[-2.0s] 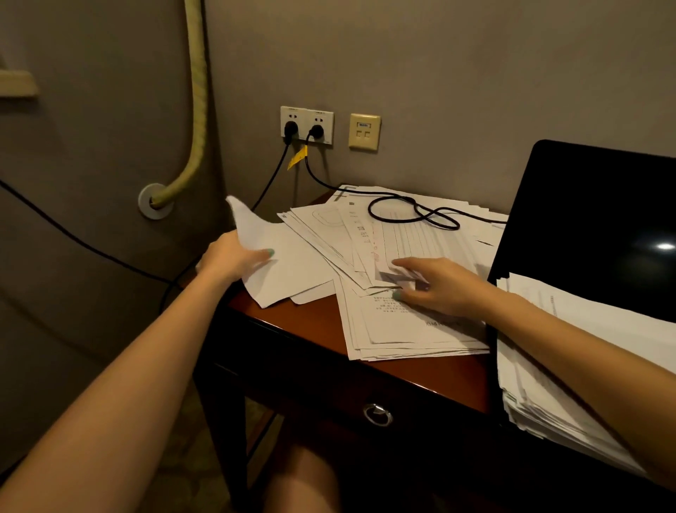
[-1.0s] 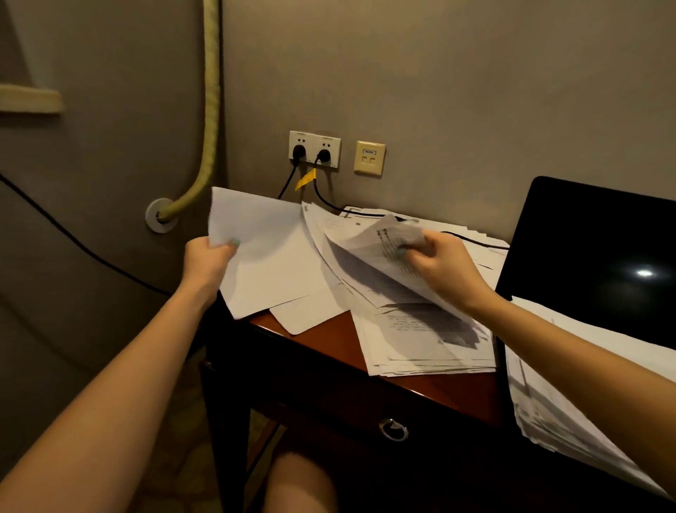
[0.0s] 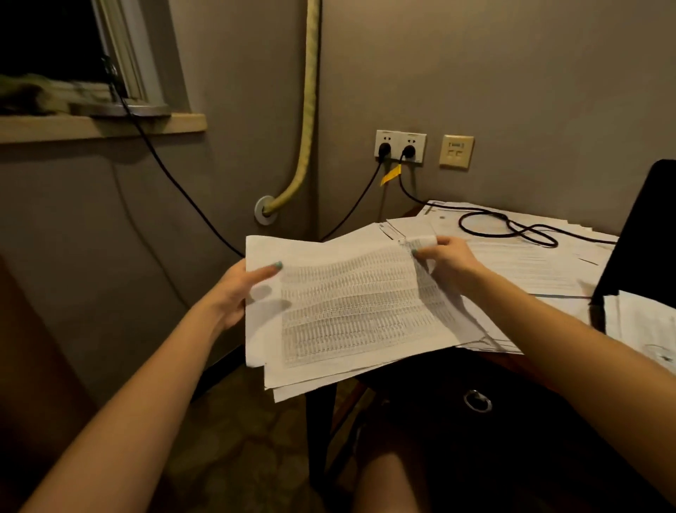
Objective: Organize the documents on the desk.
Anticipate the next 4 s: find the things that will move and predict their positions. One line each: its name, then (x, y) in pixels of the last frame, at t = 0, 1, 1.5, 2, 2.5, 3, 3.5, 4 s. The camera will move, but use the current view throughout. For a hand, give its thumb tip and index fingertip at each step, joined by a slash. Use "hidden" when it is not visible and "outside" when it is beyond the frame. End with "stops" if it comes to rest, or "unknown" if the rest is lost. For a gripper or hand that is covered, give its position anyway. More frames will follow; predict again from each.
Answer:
bunch of sheets with dense number table: (349, 307) (459, 183) (469, 187) (475, 219) (458, 226) (459, 210) (456, 216) (475, 234)
left hand: (282, 268)/(282, 260) (429, 129)/(413, 112) (433, 133)/(426, 115) (412, 210)/(408, 201) (388, 205)/(393, 198) (404, 230)/(397, 225) (395, 241)/(394, 240) (401, 269)/(400, 261)
right hand: (416, 258)/(413, 253) (577, 159)/(545, 127) (563, 176)/(549, 169) (578, 197)/(575, 200) (530, 239)/(529, 227) (533, 226)/(529, 235) (538, 232)/(535, 233) (566, 248)/(566, 247)

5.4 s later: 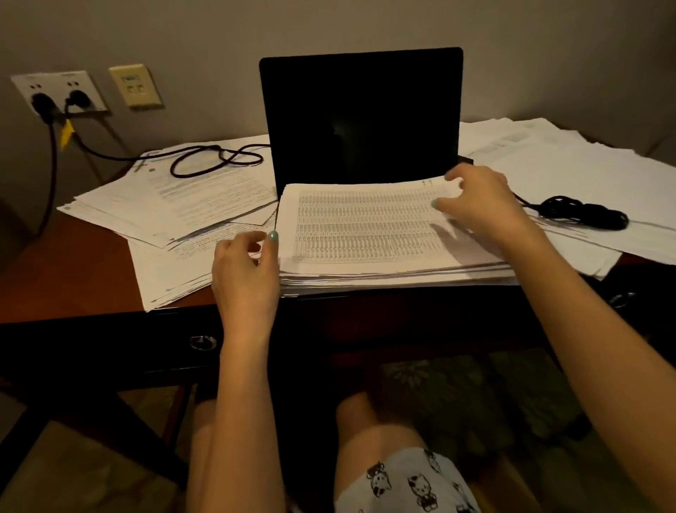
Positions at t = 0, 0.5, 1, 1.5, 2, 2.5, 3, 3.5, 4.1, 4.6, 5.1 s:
bunch of sheets with dense number table: (380, 227) (332, 233) stops
bunch of text pages with yellow tab: (185, 196) (185, 196) (154, 175) (148, 174) (129, 175) (119, 178) (120, 215) (101, 239) (34, 139) (51, 33) (83, 74)
left hand: (269, 229)/(263, 229) (116, 221)/(94, 228) (129, 200)/(62, 207) (91, 203)/(86, 205) (48, 204)/(57, 209) (94, 191)/(100, 199) (95, 250)/(97, 222) (62, 275)/(67, 246) outside (9, 79)/outside (49, 99)/(16, 75)
right hand: (434, 200)/(447, 173) (223, 195)/(233, 185) (217, 189)/(261, 181) (232, 187)/(245, 183) (224, 185)/(231, 185) (213, 199)/(213, 197) (197, 206)/(209, 199) (178, 220)/(188, 206) (168, 137)/(168, 138) (198, 35)/(183, 36) (171, 68)/(180, 54)

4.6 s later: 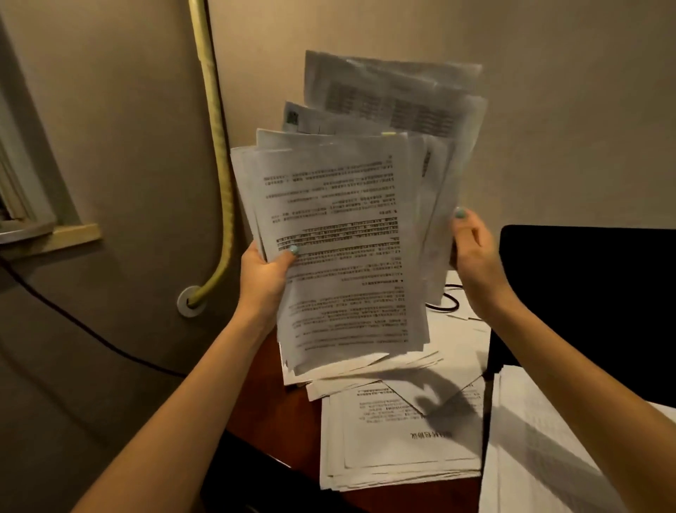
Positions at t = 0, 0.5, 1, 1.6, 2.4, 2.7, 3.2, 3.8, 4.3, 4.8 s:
bunch of text pages with yellow tab: (349, 233) (354, 259) (374, 272) (368, 266) (348, 275) (347, 234) (495, 319) outside (641, 494) (641, 494)
left hand: (301, 245)/(294, 230) (320, 262)/(306, 240) (320, 242)/(294, 222) (333, 278)/(328, 273) (337, 320)/(337, 312) (354, 301)/(353, 285) (358, 302)/(363, 301) (554, 479)/(537, 478) (497, 409)/(463, 419) (304, 345)/(273, 341)
right hand: (451, 213)/(436, 212) (418, 240)/(425, 223) (431, 217)/(458, 200) (420, 252)/(420, 263) (411, 321)/(405, 315) (429, 277)/(426, 272) (659, 329)/(645, 319) outside outside (425, 351)/(435, 345)

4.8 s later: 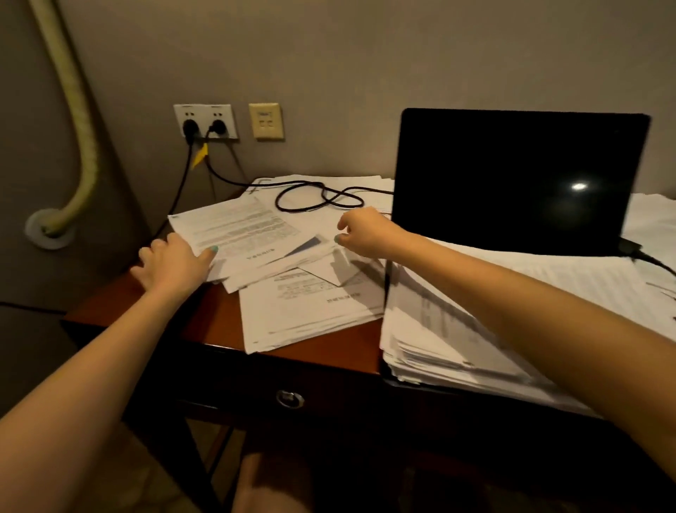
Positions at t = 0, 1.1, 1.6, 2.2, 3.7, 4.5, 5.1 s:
bunch of contract pages with QR code: (243, 235) (273, 239) (304, 200) (291, 227) (286, 122) (269, 150) (246, 156)
left hand: (213, 245)/(174, 246) (230, 241)/(219, 244) (243, 219)/(224, 222) (202, 206)/(181, 209) (220, 108)/(197, 64) (243, 190)/(238, 182) (233, 202)/(236, 196)
right hand: (336, 234)/(345, 232) (320, 232)/(319, 228) (357, 172)/(346, 172) (342, 206)/(335, 202) (337, 97)/(340, 88) (314, 164)/(312, 166) (306, 205)/(304, 202)

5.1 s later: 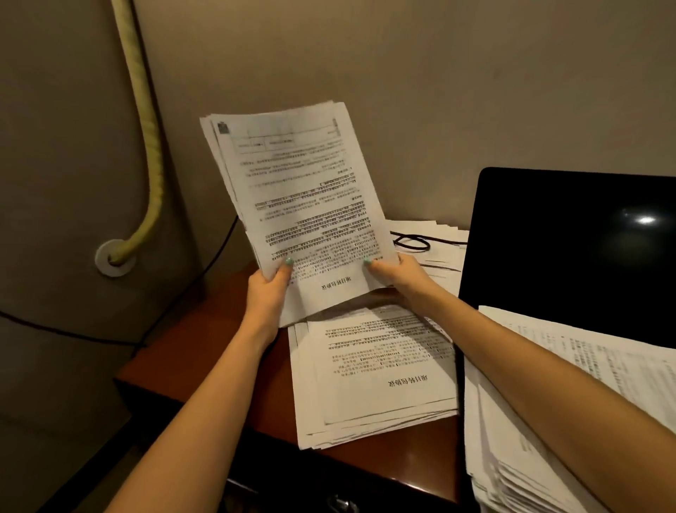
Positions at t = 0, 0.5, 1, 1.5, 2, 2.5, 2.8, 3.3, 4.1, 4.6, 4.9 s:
bunch of contract pages with QR code: (303, 206) (348, 204) (541, 300) (607, 382) (598, 399) stops
bunch of contract pages with QR code: (375, 360) (375, 360) (375, 360) (375, 360) (375, 360) (361, 335) (364, 331) (340, 319) (298, 303) (324, 194) (335, 196)
left hand: (289, 257)/(292, 249) (345, 274)/(338, 255) (430, 314)/(434, 326) (528, 449)/(488, 448) (363, 363)/(305, 345) (320, 340)/(271, 333) (317, 317)/(263, 303) (277, 281)/(276, 289) (250, 277)/(246, 281) (274, 203)/(258, 187) (306, 211)/(282, 201)
right hand: (364, 263)/(361, 258) (455, 240)/(456, 231) outside outside (509, 341)/(505, 337) (374, 330)/(410, 322) (367, 318)/(411, 303) (379, 302)/(404, 296) (332, 285)/(356, 273) (386, 186)/(384, 188) (386, 196)/(384, 200)

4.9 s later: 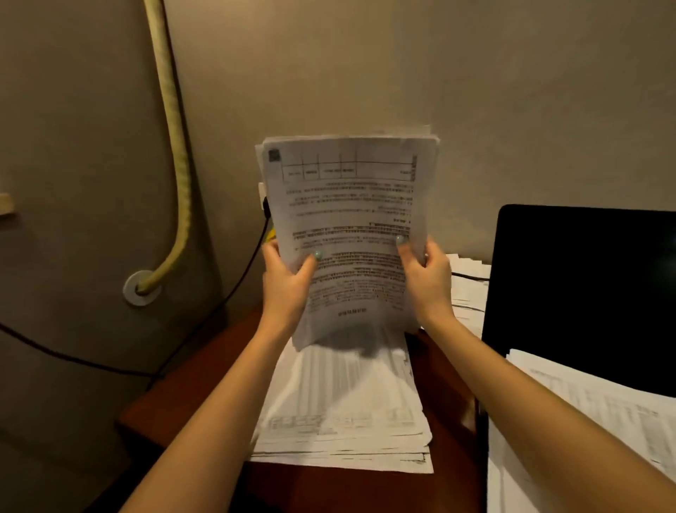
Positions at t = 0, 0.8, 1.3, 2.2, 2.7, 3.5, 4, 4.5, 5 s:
bunch of contract pages with QR code: (349, 233) (320, 224) (378, 249) (650, 446) (647, 456) stops
bunch of spreadsheet pages: (343, 386) (343, 386) (343, 386) (343, 386) (343, 386) (316, 359) (282, 349) (251, 360) (214, 309)
single text sheet with QR code: hidden hidden hidden hidden hidden (396, 417) (375, 380) (372, 383) (414, 265)
left hand: (316, 250)/(292, 239) (317, 285)/(320, 284) (288, 249)/(291, 246) outside (343, 379)/(314, 382) (257, 346)/(251, 369) (221, 345)/(224, 356) (181, 362)/(189, 372) (143, 337)/(157, 350)
right hand: (398, 234)/(397, 238) (386, 284)/(387, 279) (481, 242)/(478, 235) outside (570, 385)/(564, 382) (381, 342)/(399, 348) (374, 347)/(400, 346) (391, 364)/(401, 364) (493, 249)/(492, 262)

